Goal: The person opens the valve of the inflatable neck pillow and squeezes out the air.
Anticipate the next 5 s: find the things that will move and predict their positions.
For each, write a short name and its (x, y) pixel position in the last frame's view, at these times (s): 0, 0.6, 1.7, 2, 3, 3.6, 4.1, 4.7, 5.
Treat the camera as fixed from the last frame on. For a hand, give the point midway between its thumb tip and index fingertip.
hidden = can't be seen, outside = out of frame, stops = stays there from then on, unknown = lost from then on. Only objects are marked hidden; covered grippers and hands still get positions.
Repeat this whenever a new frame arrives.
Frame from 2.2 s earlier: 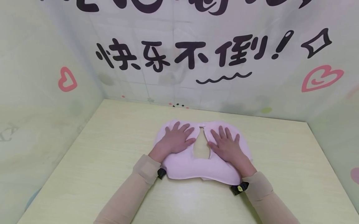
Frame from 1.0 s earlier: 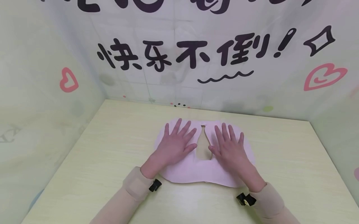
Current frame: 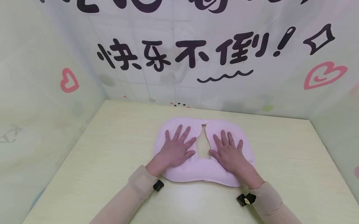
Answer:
right hand: (208, 143) (208, 144) (210, 127) (210, 128) (209, 132) (209, 132) unknown

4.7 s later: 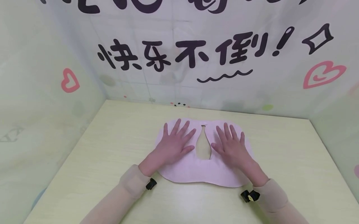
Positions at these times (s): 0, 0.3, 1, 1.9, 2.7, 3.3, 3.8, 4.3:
left hand: (189, 138) (191, 142) (191, 145) (191, 147) (193, 128) stops

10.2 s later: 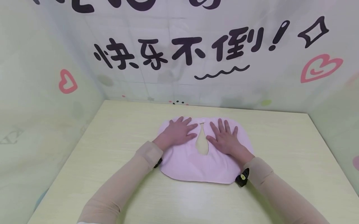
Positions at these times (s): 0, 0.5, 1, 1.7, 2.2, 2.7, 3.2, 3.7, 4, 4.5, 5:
left hand: (192, 129) (192, 129) (187, 126) (188, 146) unknown

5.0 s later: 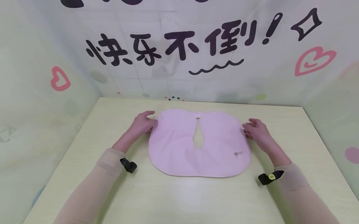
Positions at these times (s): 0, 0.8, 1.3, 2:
left hand: (151, 117) (150, 123) (147, 130) (151, 120)
right hand: (241, 122) (238, 129) (240, 142) (235, 126)

